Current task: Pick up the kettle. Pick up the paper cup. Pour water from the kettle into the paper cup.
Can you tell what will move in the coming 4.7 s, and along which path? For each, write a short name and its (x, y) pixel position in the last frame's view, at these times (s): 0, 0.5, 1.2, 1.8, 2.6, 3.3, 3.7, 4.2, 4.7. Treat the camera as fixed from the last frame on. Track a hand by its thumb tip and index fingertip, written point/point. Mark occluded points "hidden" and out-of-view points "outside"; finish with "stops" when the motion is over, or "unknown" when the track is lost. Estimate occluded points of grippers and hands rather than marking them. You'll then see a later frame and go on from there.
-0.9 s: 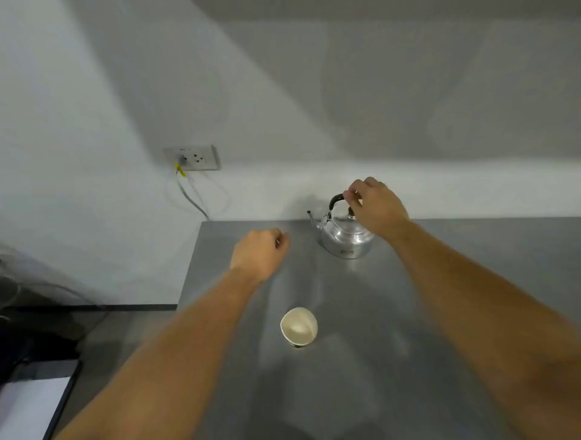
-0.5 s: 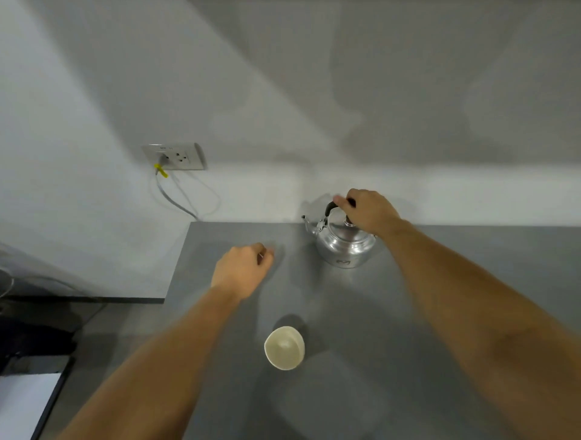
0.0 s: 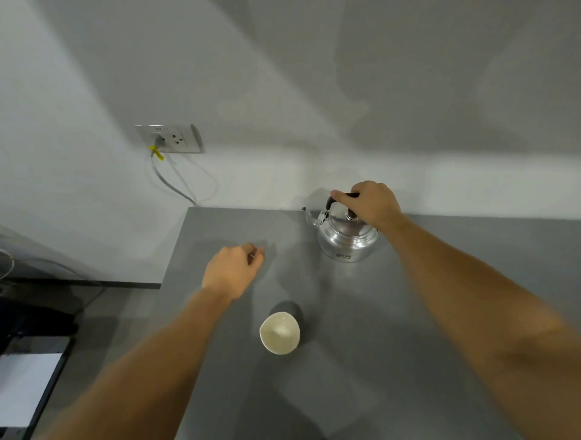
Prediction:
silver metal kettle: (347, 238) (357, 279) (358, 373) (362, 374) (365, 365) (369, 364) (370, 361) (373, 358) (374, 356)
left hand: (260, 249)/(249, 269) (243, 322)/(245, 307) (293, 372)/(284, 324) (296, 359)/(284, 323) stops
right hand: (332, 191)/(358, 210) (336, 229)/(370, 247) (304, 322)/(357, 331) (294, 317)/(333, 327) (293, 317)/(320, 327) (290, 319)/(319, 329) (288, 319)/(314, 327) (292, 315)/(314, 324) (293, 314)/(316, 323)

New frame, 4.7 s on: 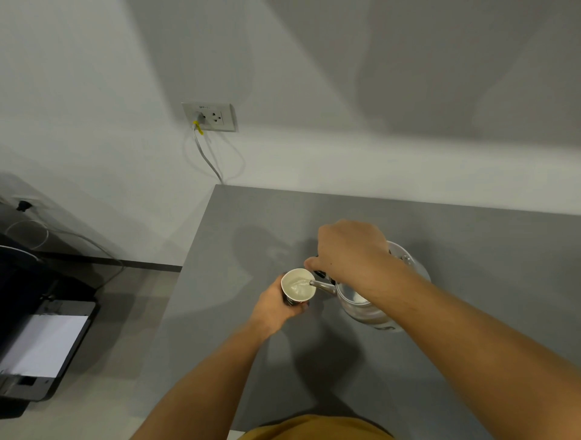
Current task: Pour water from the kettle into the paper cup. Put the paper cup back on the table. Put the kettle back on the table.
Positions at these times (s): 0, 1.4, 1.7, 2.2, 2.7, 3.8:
silver metal kettle: (380, 290) (376, 294) (372, 306) (374, 299) (368, 302) (353, 198)
left hand: (310, 306)/(300, 277) (310, 306)/(300, 278) (310, 306)/(299, 278) (312, 301)/(305, 270) (290, 301)/(291, 282) (288, 234)/(288, 238)
right hand: (313, 254)/(333, 256) (313, 256)/(335, 258) (323, 258)/(359, 265) (357, 258)/(398, 279) (363, 260)/(394, 285) (343, 160)/(372, 171)

